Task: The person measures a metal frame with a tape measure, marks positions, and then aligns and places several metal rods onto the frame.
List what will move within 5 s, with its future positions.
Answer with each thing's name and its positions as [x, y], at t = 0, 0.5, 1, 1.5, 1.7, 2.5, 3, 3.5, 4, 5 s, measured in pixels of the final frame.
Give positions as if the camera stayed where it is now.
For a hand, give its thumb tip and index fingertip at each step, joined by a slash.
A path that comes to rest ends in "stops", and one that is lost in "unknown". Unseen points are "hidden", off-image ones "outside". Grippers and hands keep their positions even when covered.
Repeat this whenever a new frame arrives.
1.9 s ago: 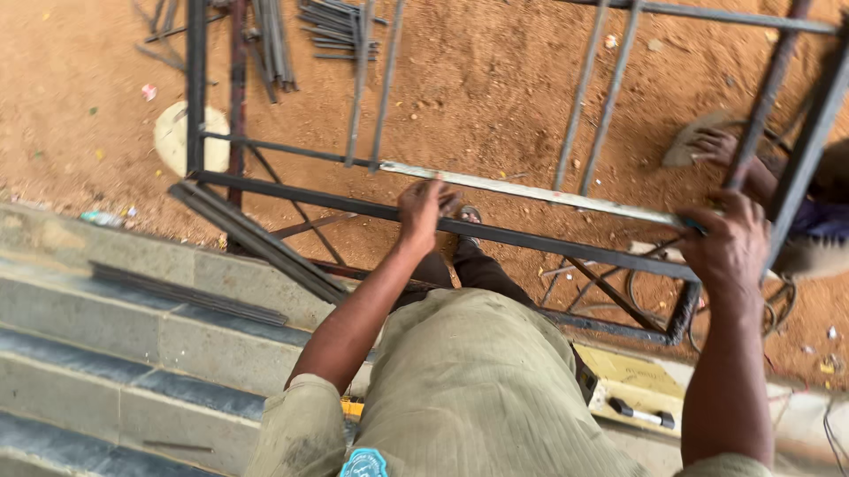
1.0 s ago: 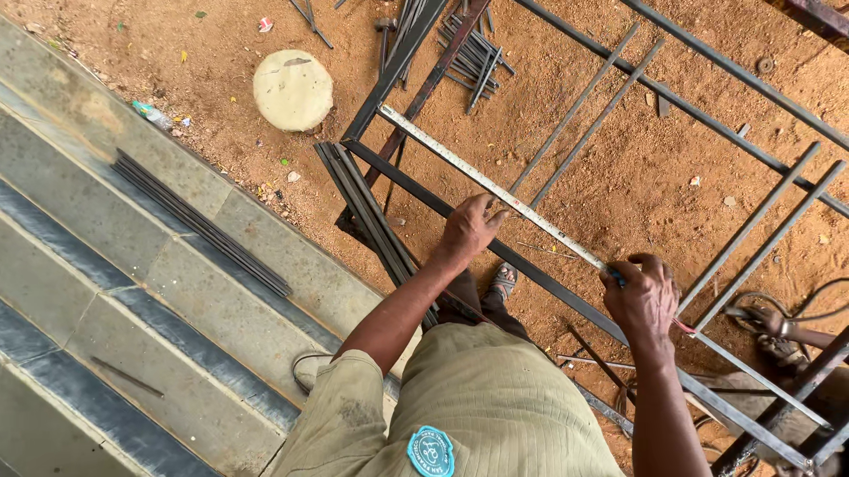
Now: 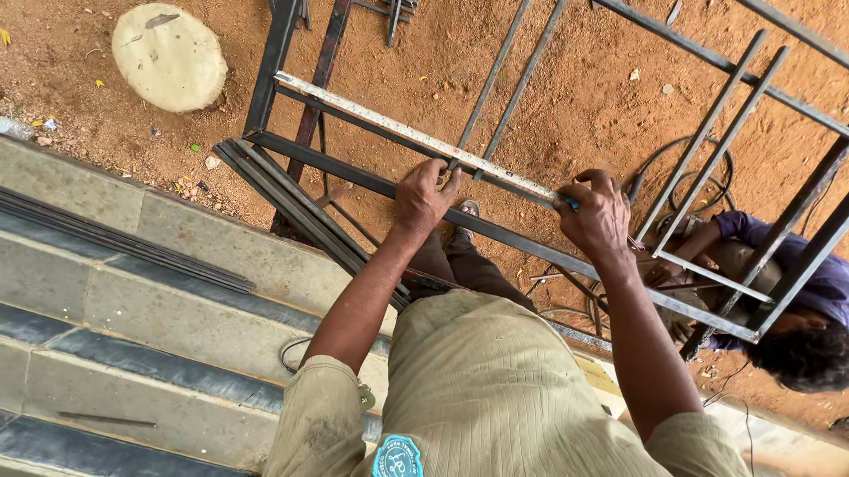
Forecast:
thin square metal rod: [494, 73] [493, 74] [496, 71] [493, 80] [493, 78] [493, 84] [490, 90] stops

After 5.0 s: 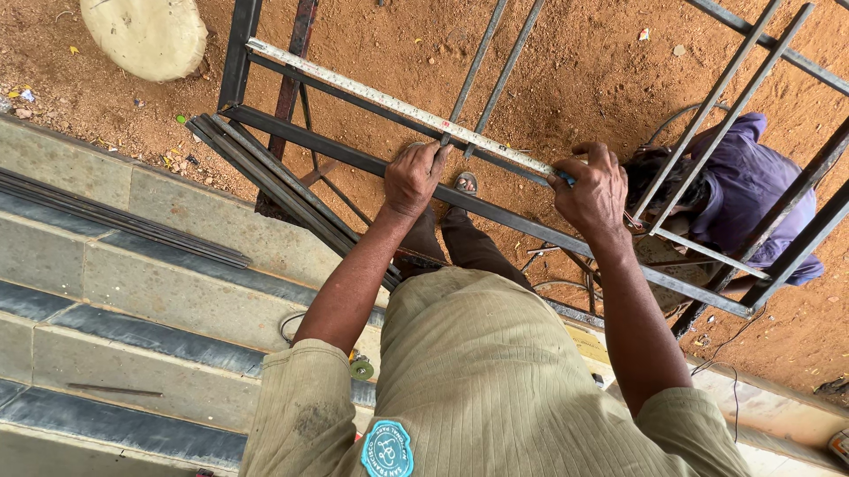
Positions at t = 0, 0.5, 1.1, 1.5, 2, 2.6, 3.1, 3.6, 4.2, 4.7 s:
blue tape measure: [561, 178] [561, 180] [564, 179] [568, 178] [585, 183] [579, 186] [571, 184] stops
thin square metal rod: [476, 65] [480, 61] [485, 53] [489, 46] [471, 22] stops
thin square metal rod: [504, 76] [504, 76] [504, 76] [504, 76] [504, 76] [494, 33] [499, 44] [503, 46] stops
right hand: [549, 181]/[556, 172] [549, 181]/[556, 173] [550, 181]/[557, 173] [554, 180]/[560, 172] [571, 187]/[581, 169] [565, 190]/[572, 175] [560, 188]/[565, 176] stops

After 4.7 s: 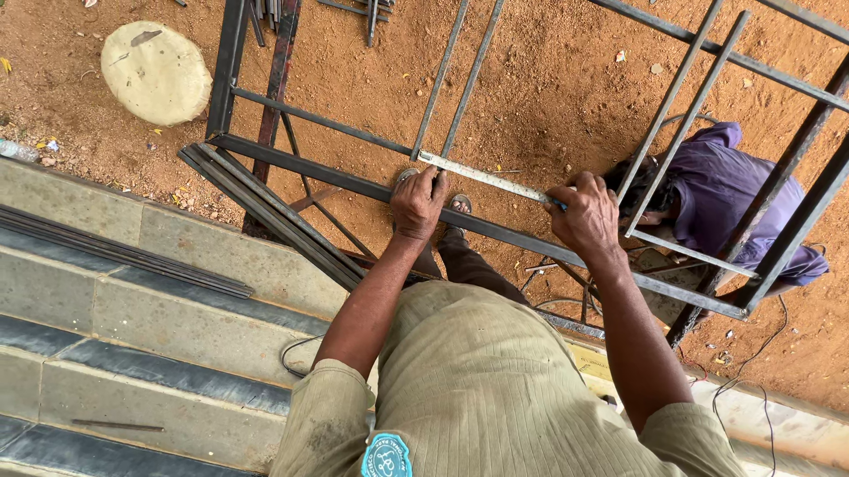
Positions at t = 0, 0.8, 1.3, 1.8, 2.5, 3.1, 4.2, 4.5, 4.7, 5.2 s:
blue tape measure: [556, 203] [554, 205] [583, 214] [530, 223] [489, 141] stops
thin square metal rod: [471, 80] [474, 81] [546, 11] stops
left hand: [443, 175]/[433, 168] [443, 175]/[432, 168] [449, 188]/[433, 176] [541, 241]/[560, 191] [497, 144]/[488, 133] [498, 144]/[490, 135] [501, 140]/[494, 131] [494, 140]/[489, 130] [492, 139]/[487, 129] [499, 138]/[492, 128]
right hand: [545, 205]/[550, 196] [544, 206]/[546, 197] [565, 212]/[571, 201] [558, 208]/[549, 206] [665, 211]/[651, 211] [625, 211]/[623, 213] [598, 202]/[613, 196] [604, 202]/[616, 196] [602, 202]/[615, 196] [597, 201]/[611, 196]

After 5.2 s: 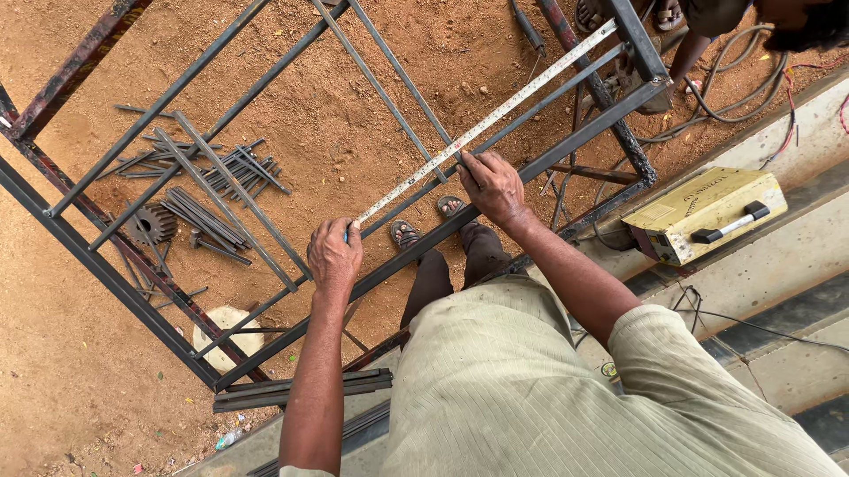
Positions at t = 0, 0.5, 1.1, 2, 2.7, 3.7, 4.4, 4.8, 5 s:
thin square metal rod: [403, 76] [407, 79] [403, 74] [402, 73] [402, 73] [399, 76] [414, 89] stops
right hand: [458, 170]/[462, 153] [458, 170]/[462, 155] [458, 172]/[464, 156] [460, 171]/[466, 157] [462, 172]/[466, 160] [462, 175]/[467, 159] [448, 189]/[457, 170] [444, 181]/[451, 168] [444, 182]/[450, 170]

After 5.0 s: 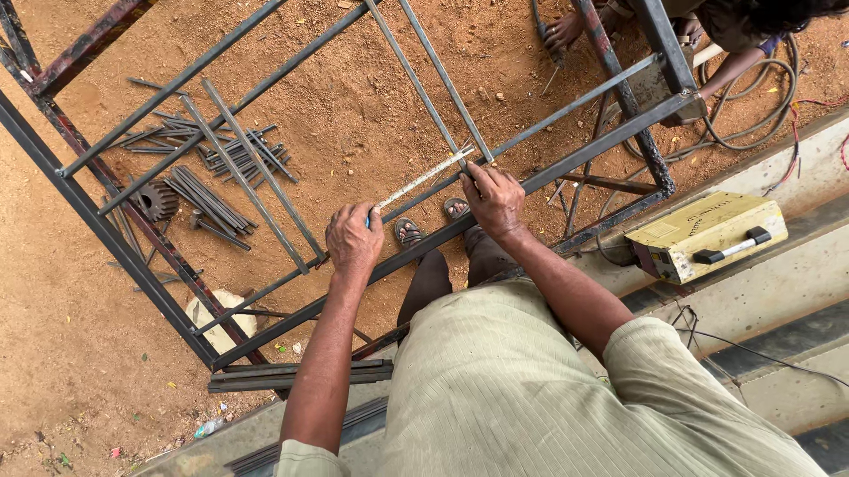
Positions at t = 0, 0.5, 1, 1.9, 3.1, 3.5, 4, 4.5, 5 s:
blue tape measure: [370, 217] [371, 216] [371, 216] [371, 218] [371, 221] [429, 241] [484, 209] [561, 117] [547, 113]
thin square metal rod: [413, 78] [419, 84] [414, 82] [413, 85] [412, 80] [407, 100] stops
left hand: [374, 213]/[368, 207] [375, 210]/[371, 205] [376, 211]/[371, 206] [376, 213]/[371, 207] [376, 215]/[371, 211] [414, 216]/[418, 218] [391, 221]/[405, 223] [367, 219]/[372, 220] [358, 221]/[365, 224]
right hand: [462, 177]/[469, 167] [463, 179]/[468, 166] [462, 179]/[467, 167] [459, 181]/[466, 167] [463, 186]/[474, 167] [423, 260]/[419, 198] [477, 220]/[472, 198] [571, 124]/[563, 111] [555, 121]/[540, 110]

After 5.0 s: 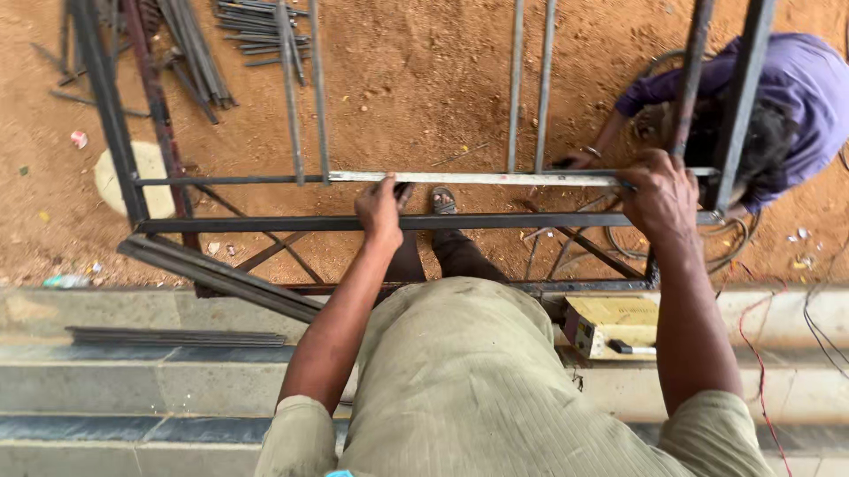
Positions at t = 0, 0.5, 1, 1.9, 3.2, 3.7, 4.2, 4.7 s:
thin square metal rod: [320, 87] [320, 87] [320, 87] [320, 87] [325, 76] [324, 69] [327, 57] [326, 52]
left hand: [391, 175]/[396, 182] [386, 173]/[389, 178] [385, 176]/[388, 178] [390, 180]/[396, 181] [340, 195]/[333, 187] stops
right hand: [622, 191]/[617, 174] [620, 183]/[613, 171] [624, 182]/[616, 172] [635, 185]/[623, 178] [643, 186]/[635, 182] [643, 187]/[631, 182] [645, 191]/[632, 179] [652, 189]/[634, 177]

